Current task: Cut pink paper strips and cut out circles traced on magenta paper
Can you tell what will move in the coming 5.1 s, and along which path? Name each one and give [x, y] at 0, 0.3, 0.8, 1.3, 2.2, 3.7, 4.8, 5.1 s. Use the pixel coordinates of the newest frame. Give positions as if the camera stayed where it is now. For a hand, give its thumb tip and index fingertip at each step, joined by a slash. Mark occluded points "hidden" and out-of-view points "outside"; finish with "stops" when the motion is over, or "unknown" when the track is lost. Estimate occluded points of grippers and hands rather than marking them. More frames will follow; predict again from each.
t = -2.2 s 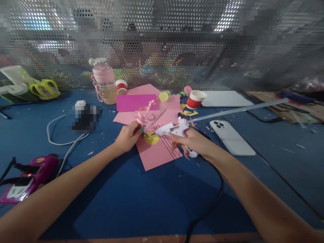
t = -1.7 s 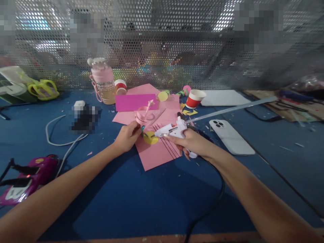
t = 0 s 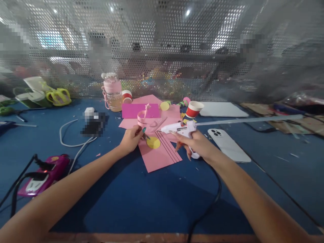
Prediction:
white hot glue gun: [182, 129] [178, 126] [109, 126] stops
pink paper spiral flower: [143, 118] [120, 94] [86, 48] [103, 61] [148, 109] [154, 127] stops
left hand: [144, 130]/[142, 134] [129, 108]/[129, 112] [104, 83]/[104, 92] [114, 91]/[114, 99] [151, 124]/[148, 123] [156, 136]/[155, 135] [158, 139]/[155, 133] [158, 138]/[155, 135]
right hand: [172, 134]/[171, 137] [168, 134]/[169, 140] [109, 133]/[112, 126] [100, 138]/[112, 126] [168, 136]/[169, 136] [155, 159]/[157, 142] [155, 160]/[156, 146] [155, 159]/[156, 142]

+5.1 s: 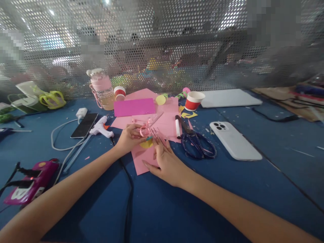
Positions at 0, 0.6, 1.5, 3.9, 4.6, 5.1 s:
pink paper spiral flower: [146, 129] [144, 129] [142, 127] [142, 133] [143, 131] [124, 106]
yellow paper circle: [146, 143] [145, 143] [144, 142] [142, 147] [143, 145] [137, 125]
red and white paper cup: [194, 101] [188, 105] [179, 110] [185, 102] stops
red and white paper cup: [119, 93] [119, 93] [119, 93] hidden [172, 117] [160, 124]
left hand: [150, 138]/[146, 134] [145, 139]/[142, 131] [145, 137]/[143, 132] [143, 141]/[141, 142] [143, 140]/[140, 134] [134, 120]/[134, 118]

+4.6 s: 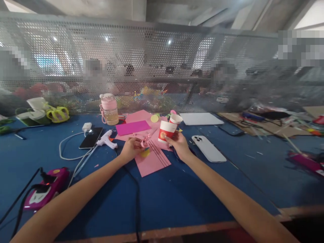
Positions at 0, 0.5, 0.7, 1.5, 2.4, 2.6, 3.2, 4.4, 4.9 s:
pink paper spiral flower: [146, 142] [136, 121] [140, 116] [152, 125] [145, 137] [146, 141] [148, 144] [147, 146] [148, 147]
yellow paper circle: [145, 154] [144, 136] [148, 131] [154, 139] [146, 149] [148, 154] [149, 157] stops
red and white paper cup: [167, 132] [159, 137] [155, 141] [155, 142] [167, 133] [169, 132] [168, 132] [161, 126] [130, 109]
left hand: [146, 149]/[143, 144] [143, 132]/[143, 130] [148, 127]/[148, 127] [155, 134]/[151, 134] [147, 146]/[143, 140] [149, 149]/[145, 143] [150, 153]/[146, 141] [147, 155]/[145, 144] [148, 155]/[146, 144]
right hand: [164, 135]/[170, 130] [155, 146]/[161, 132] [152, 151]/[157, 135] [152, 150]/[158, 135] [167, 139]/[172, 126] [169, 138]/[175, 127] [168, 139]/[174, 128] [158, 128]/[162, 125] [126, 100]/[128, 97]

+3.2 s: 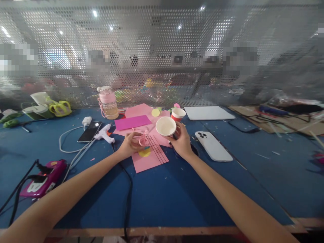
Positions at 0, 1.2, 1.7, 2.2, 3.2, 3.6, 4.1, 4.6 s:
red and white paper cup: [167, 128] [160, 121] [129, 103] [121, 108] stops
left hand: [146, 149]/[142, 137] [143, 151]/[142, 139] [144, 151]/[143, 140] [145, 150]/[142, 139] [146, 149]/[145, 148] stops
right hand: [165, 135]/[172, 123] [154, 123]/[160, 119] [124, 93]/[126, 90] [161, 124]/[164, 124] [162, 152]/[156, 156] [160, 154]/[157, 160] stops

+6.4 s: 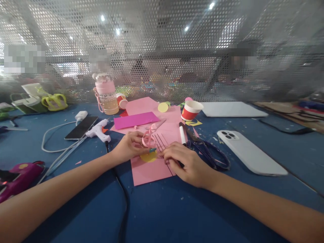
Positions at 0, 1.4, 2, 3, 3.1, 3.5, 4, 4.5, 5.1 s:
pink paper spiral flower: [149, 138] [149, 138] [149, 132] [145, 128] [145, 128] [144, 130] [146, 129] [149, 134] [148, 135]
yellow paper circle: [148, 156] [149, 156] [148, 153] [147, 149] [147, 150] [150, 150] [149, 148] [148, 152] [147, 153]
left hand: [152, 151]/[153, 146] [150, 149]/[150, 150] [150, 146]/[148, 146] [149, 143]/[144, 142] [149, 144]/[145, 143] [150, 145]/[145, 142] [149, 143]/[145, 142] [149, 148]/[145, 148] [150, 147]/[145, 148]
right hand: [171, 158]/[168, 166] [171, 158]/[168, 166] [174, 158]/[167, 161] [176, 157]/[168, 159] [174, 160]/[164, 159] [160, 154]/[167, 145] [159, 156]/[168, 151] [163, 174]/[159, 168] [173, 169]/[166, 163]

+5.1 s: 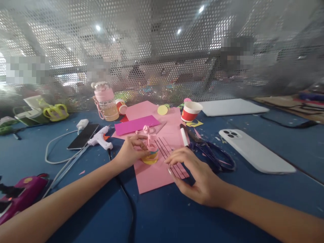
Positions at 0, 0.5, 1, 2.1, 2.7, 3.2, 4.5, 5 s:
pink paper spiral flower: [149, 140] [148, 141] [146, 137] [147, 140] [149, 140] [149, 140] [132, 122] [131, 104]
yellow paper circle: [150, 159] [149, 159] [148, 157] [145, 162] [146, 163] [146, 162] [136, 141] [132, 117]
green paper craft with yellow round base: [163, 110] [163, 110] [163, 110] hidden hidden hidden [157, 103] [157, 103]
plain pink paper sheet: [142, 110] [142, 110] [142, 110] [142, 110] [142, 110] [146, 119] hidden [160, 126]
left hand: [152, 152]/[148, 154] [152, 153]/[147, 154] [149, 149]/[145, 151] [149, 155]/[141, 157] [152, 156]/[143, 157] [151, 156]/[143, 157] [136, 134]/[133, 135] [131, 109]/[130, 109]
right hand: [177, 175]/[169, 169] [177, 170]/[169, 168] [177, 160]/[172, 154] unknown

